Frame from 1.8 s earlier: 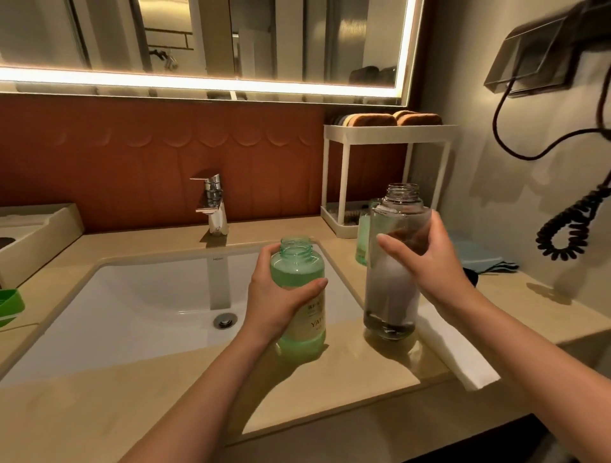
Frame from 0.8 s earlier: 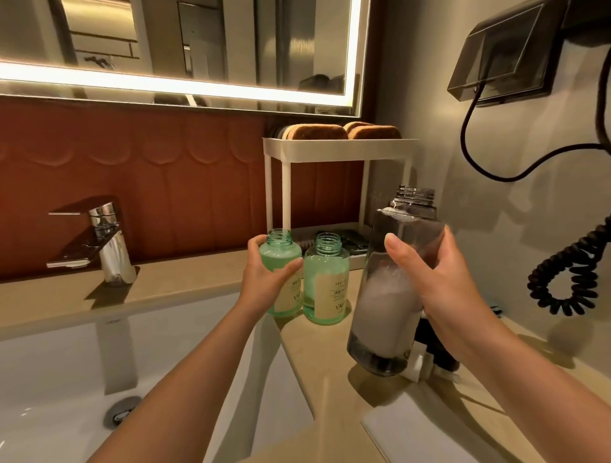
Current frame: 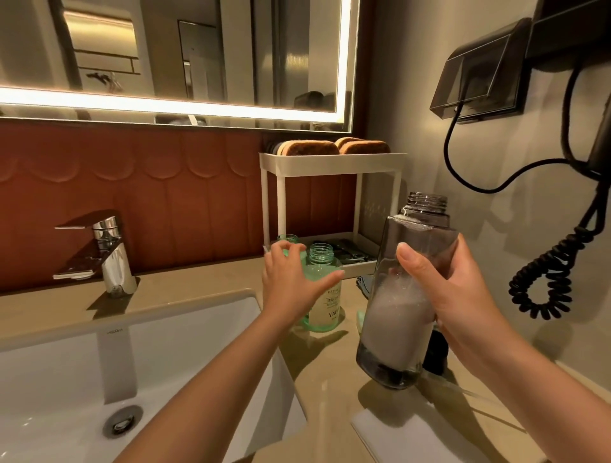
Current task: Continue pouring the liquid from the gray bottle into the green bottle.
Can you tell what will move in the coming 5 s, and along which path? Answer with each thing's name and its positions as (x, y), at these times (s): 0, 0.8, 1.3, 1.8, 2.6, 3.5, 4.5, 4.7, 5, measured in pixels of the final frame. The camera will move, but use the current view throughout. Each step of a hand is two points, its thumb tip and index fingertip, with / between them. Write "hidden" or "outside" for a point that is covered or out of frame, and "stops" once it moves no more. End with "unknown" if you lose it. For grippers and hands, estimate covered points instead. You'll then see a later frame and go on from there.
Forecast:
tall gray bottle: (406, 296) (445, 327) (432, 411) outside (266, 423) (294, 379) (309, 365) (311, 362) (309, 357)
pale green soap bottle: (323, 289) (323, 318) (236, 425) outside outside outside outside stops
left hand: (342, 267)/(306, 241) (352, 303)/(315, 268) (277, 459)/(237, 355) outside/(111, 458) outside outside outside stops
right hand: (402, 255)/(405, 227) (442, 281)/(437, 241) (417, 358)/(411, 272) outside/(251, 347) outside/(194, 323) (241, 452)/(189, 321) (248, 453)/(172, 322) (248, 451)/(171, 323) (248, 444)/(165, 321)

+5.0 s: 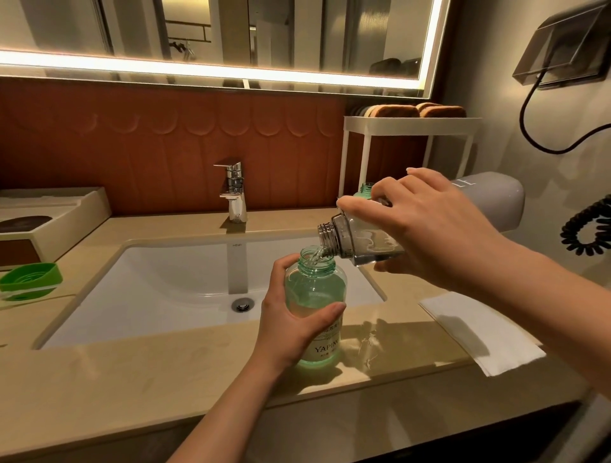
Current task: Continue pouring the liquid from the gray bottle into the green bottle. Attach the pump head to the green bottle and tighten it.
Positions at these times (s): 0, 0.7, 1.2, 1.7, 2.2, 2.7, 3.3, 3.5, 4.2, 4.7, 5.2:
tall gray bottle: (422, 218) (424, 208) (424, 194) (416, 167) (399, 158) (411, 230) (450, 198) (434, 185) (413, 205) (419, 201) (419, 201)
pale green soap bottle: (316, 307) (316, 308) (316, 307) (316, 308) (316, 308) (328, 306) (390, 280) (397, 273) (398, 268) (397, 273) (397, 276)
left hand: (346, 310)/(311, 260) (346, 309)/(311, 260) (346, 310)/(312, 259) (344, 311)/(313, 260) (349, 310)/(312, 259) (361, 309)/(324, 257) (420, 278)/(387, 232) (428, 275)/(396, 230) (430, 274)/(397, 228) (431, 274)/(394, 230) (424, 274)/(396, 231)
right hand: (378, 266)/(346, 194) (377, 254)/(332, 189) (372, 244)/(315, 187) (353, 219)/(305, 191) (341, 213)/(291, 196) (371, 269)/(341, 193) (419, 174)/(437, 148) (417, 160)/(441, 143) (401, 188)/(432, 174) (427, 247)/(434, 219) (442, 284)/(450, 267)

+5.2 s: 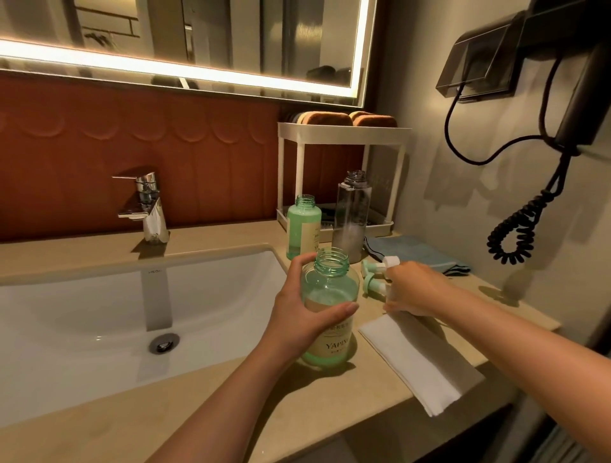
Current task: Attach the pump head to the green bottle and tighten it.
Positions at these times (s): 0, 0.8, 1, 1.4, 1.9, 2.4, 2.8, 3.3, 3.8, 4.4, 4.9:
green and white pump head: (388, 290) (386, 212) (401, 187) (388, 186) (334, 240) (333, 253) (332, 256) (330, 257) (331, 256) (330, 257) (331, 253)
right hand: (381, 304)/(389, 284) (383, 201)/(382, 207) (410, 170)/(398, 181) (394, 174)/(388, 179) (326, 246)/(326, 219) (316, 266)/(328, 239) (323, 246)/(301, 224) (299, 248)/(306, 246) (322, 252)/(308, 240) (322, 244)/(304, 231) (297, 251)/(326, 228)

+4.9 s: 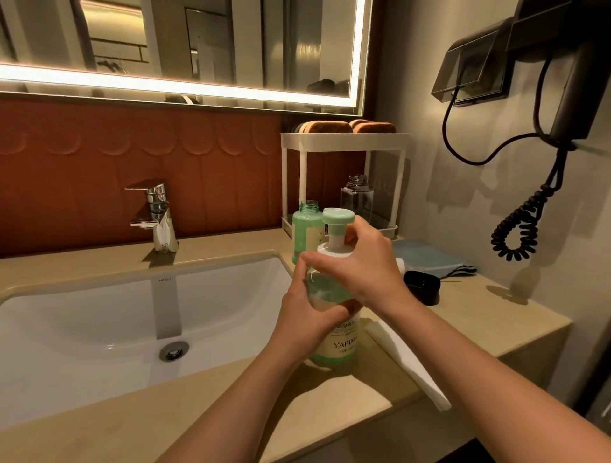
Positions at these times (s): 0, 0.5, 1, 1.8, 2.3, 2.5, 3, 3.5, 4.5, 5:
green soap bottle: (307, 231) (307, 231) (307, 231) (307, 231) (307, 231) (307, 231) (307, 231) (307, 231) (306, 235) (278, 230)
pale green soap bottle: (334, 316) (336, 314) (336, 314) (339, 317) (337, 316) (338, 319) (348, 307) (351, 241) (348, 227) (329, 227)
green and white pump head: (334, 252) (336, 258) (333, 258) (342, 255) (339, 256) (340, 255) (344, 253) (348, 214) (348, 206) (332, 204)
left hand: (357, 305)/(321, 250) (356, 303)/(330, 258) (361, 306)/(330, 257) (367, 313)/(344, 264) (365, 311)/(337, 257) (367, 306)/(331, 256) (351, 288)/(325, 264) (304, 227)/(295, 226) (325, 225)/(294, 207) (300, 224)/(272, 200)
right hand: (301, 249)/(328, 227) (324, 251)/(317, 237) (313, 236)/(312, 228) (316, 273)/(295, 245) (310, 260)/(314, 257) (307, 252)/(309, 251) (312, 271)/(321, 242) (325, 235)/(337, 221) (327, 229)/(339, 219) (316, 223)/(335, 206)

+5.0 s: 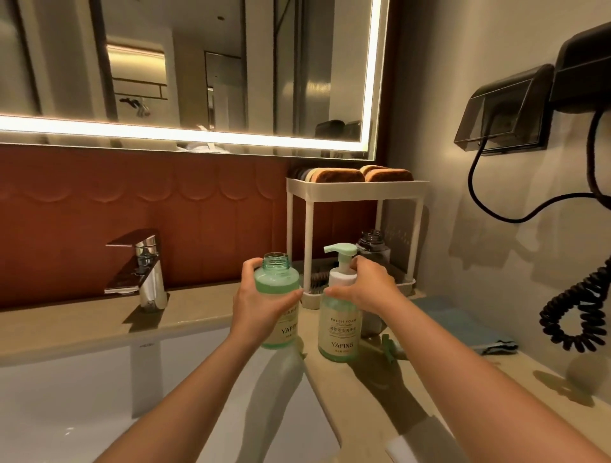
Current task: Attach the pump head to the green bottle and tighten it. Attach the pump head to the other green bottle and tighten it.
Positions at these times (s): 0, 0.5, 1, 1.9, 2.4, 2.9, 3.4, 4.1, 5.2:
green soap bottle: (278, 301) (311, 391) (347, 456) (345, 451) outside outside outside (340, 458) outside
pale green soap bottle: (340, 322) (327, 363) stops
green and white pump head: (393, 349) (393, 349) (408, 347) (407, 321) (443, 270) (392, 291) (350, 381) (345, 392) (339, 394)
left hand: (304, 293)/(272, 262) (348, 384)/(311, 325) (395, 455)/(345, 374) (392, 460)/(343, 370) outside/(343, 369) outside/(343, 372) (375, 452)/(344, 380) (370, 442)/(339, 366) (371, 445)/(336, 372)
right hand: (323, 290)/(345, 267) (355, 303)/(372, 285) (401, 354)/(397, 325) (393, 332)/(386, 297) (433, 247)/(422, 250) (378, 268)/(375, 258) (337, 365)/(343, 328) (312, 398)/(322, 339) (302, 349)/(298, 329)

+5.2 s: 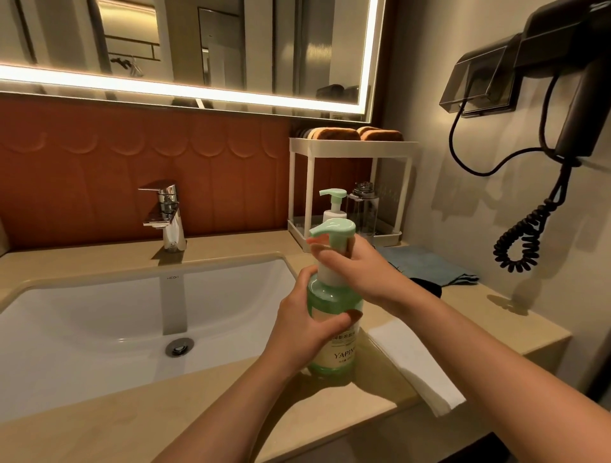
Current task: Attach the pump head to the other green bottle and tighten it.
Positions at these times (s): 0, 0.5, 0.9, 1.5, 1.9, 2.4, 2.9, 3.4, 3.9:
left hand: (355, 314)/(332, 269) (356, 314)/(335, 269) (355, 315)/(334, 269) (356, 315)/(331, 265) (361, 315)/(336, 271) (357, 317)/(332, 268) (361, 314)/(334, 265) (359, 321)/(349, 277) (363, 318)/(336, 263)
right hand: (309, 245)/(306, 235) (313, 269)/(318, 247) (320, 256)/(309, 245) (302, 260)/(320, 241) (333, 257)/(320, 245) (298, 260)/(326, 242) (325, 266)/(314, 249) (310, 283)/(297, 264) (306, 268)/(312, 258)

